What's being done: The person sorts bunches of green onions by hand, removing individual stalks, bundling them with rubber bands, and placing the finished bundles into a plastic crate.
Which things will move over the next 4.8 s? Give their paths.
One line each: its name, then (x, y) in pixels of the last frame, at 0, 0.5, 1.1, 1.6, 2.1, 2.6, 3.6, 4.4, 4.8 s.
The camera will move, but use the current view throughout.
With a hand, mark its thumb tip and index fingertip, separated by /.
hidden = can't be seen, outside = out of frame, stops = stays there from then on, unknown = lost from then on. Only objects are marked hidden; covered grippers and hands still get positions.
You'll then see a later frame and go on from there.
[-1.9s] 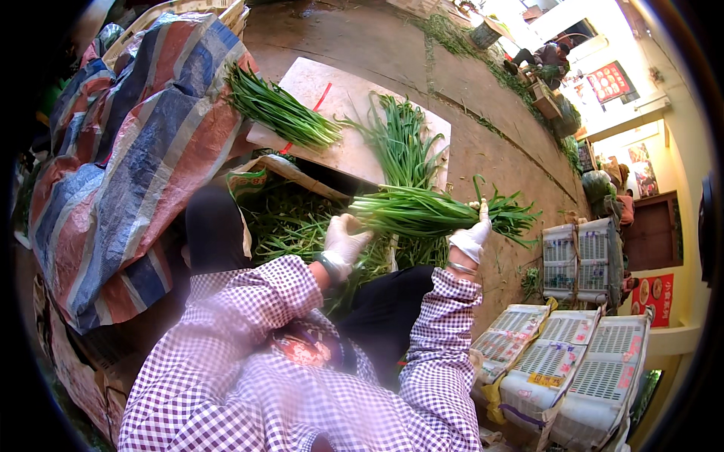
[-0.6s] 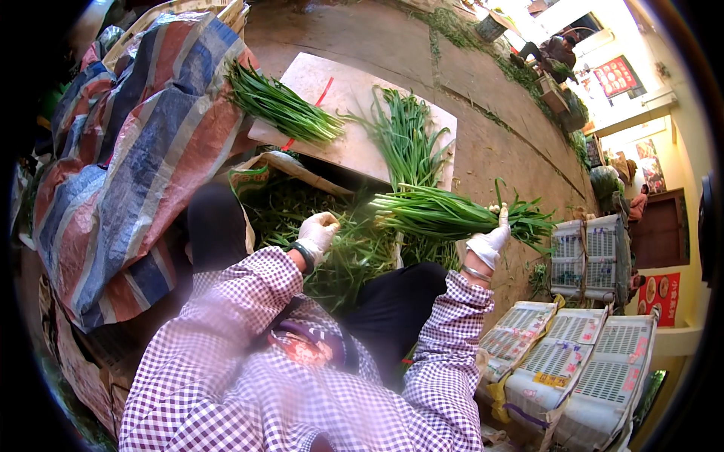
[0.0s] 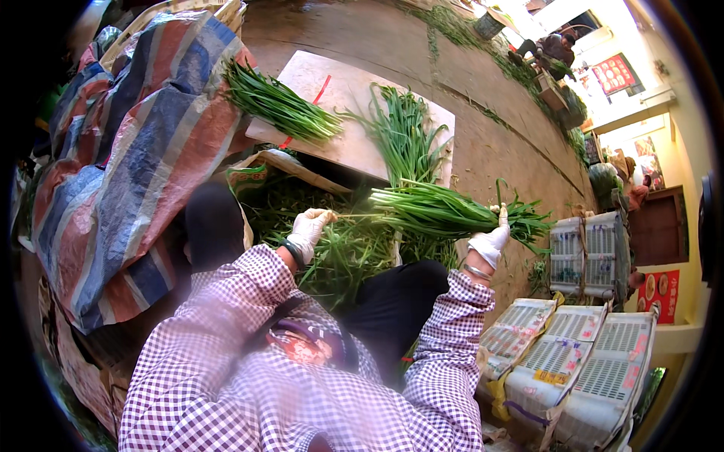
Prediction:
bunch of green onions: (452, 211) (448, 215) (433, 210) (446, 215) (445, 218) (438, 227) (446, 229) (443, 233) (446, 236)
left hand: (331, 212)/(333, 216) (335, 193)/(336, 202) (378, 225)/(380, 226) (337, 222)/(338, 228) (340, 213)/(343, 216) (376, 239)/(388, 231) (367, 235)/(374, 231) (382, 243)/(382, 231) (346, 237)/(344, 233)
right hand: (506, 207)/(498, 208) (503, 208)/(496, 209) (492, 207)/(486, 209) (504, 208)/(496, 209) (504, 213)/(498, 214) (488, 218)/(483, 218) (502, 225)/(496, 222) (493, 214)/(490, 207) (497, 214)/(494, 206)

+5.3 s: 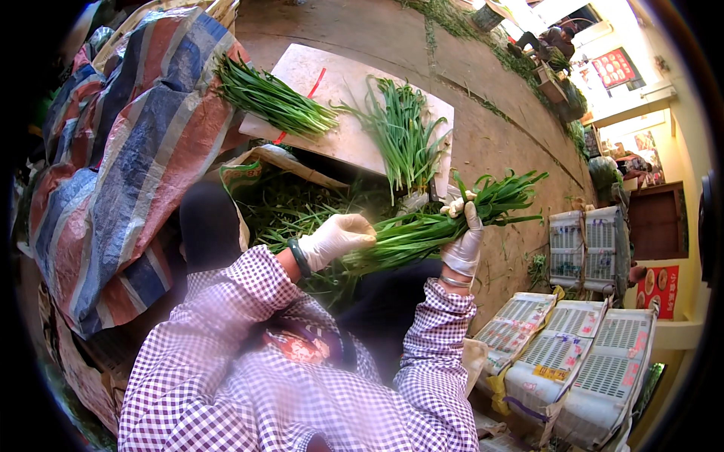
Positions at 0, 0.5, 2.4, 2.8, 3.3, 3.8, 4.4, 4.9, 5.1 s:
bunch of green onions: (430, 232) (431, 245) (424, 247) (420, 227) (436, 223) (451, 226) (431, 226) (446, 228) (445, 231)
left hand: (374, 241)/(372, 237) (359, 257)/(357, 248) (353, 240)/(368, 237) (348, 210)/(373, 226) (330, 215)/(333, 214) (320, 229)/(326, 228) (377, 238)/(381, 223) (351, 238)/(350, 233) (343, 248)/(342, 252)
right hand: (472, 203)/(469, 195) (485, 226)/(486, 214) (490, 218)/(487, 214) (476, 222)/(472, 221) (496, 229)/(492, 225) (508, 235)/(505, 231) (487, 222)/(482, 223) (507, 228)/(503, 225) (502, 228)/(497, 228)

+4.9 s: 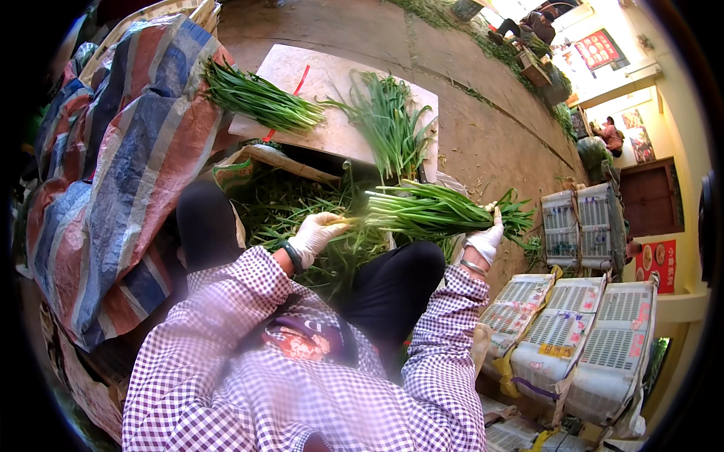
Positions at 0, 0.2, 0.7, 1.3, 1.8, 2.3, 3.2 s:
bunch of green onions: (439, 211) (438, 213) (421, 216) (418, 179) (271, 146) (211, 214) (198, 239)
left hand: (346, 226)/(345, 222) (339, 237)/(339, 241) (335, 222)/(350, 215) (371, 235)/(360, 170) (282, 152)/(299, 146) (141, 180)/(151, 179) (131, 186)/(138, 193)
right hand: (499, 206)/(494, 204) (494, 206)/(489, 206) (483, 196)/(478, 196) (406, 177)/(409, 168) (277, 186)/(287, 160) (337, 219)/(340, 210) (280, 250)/(271, 224)

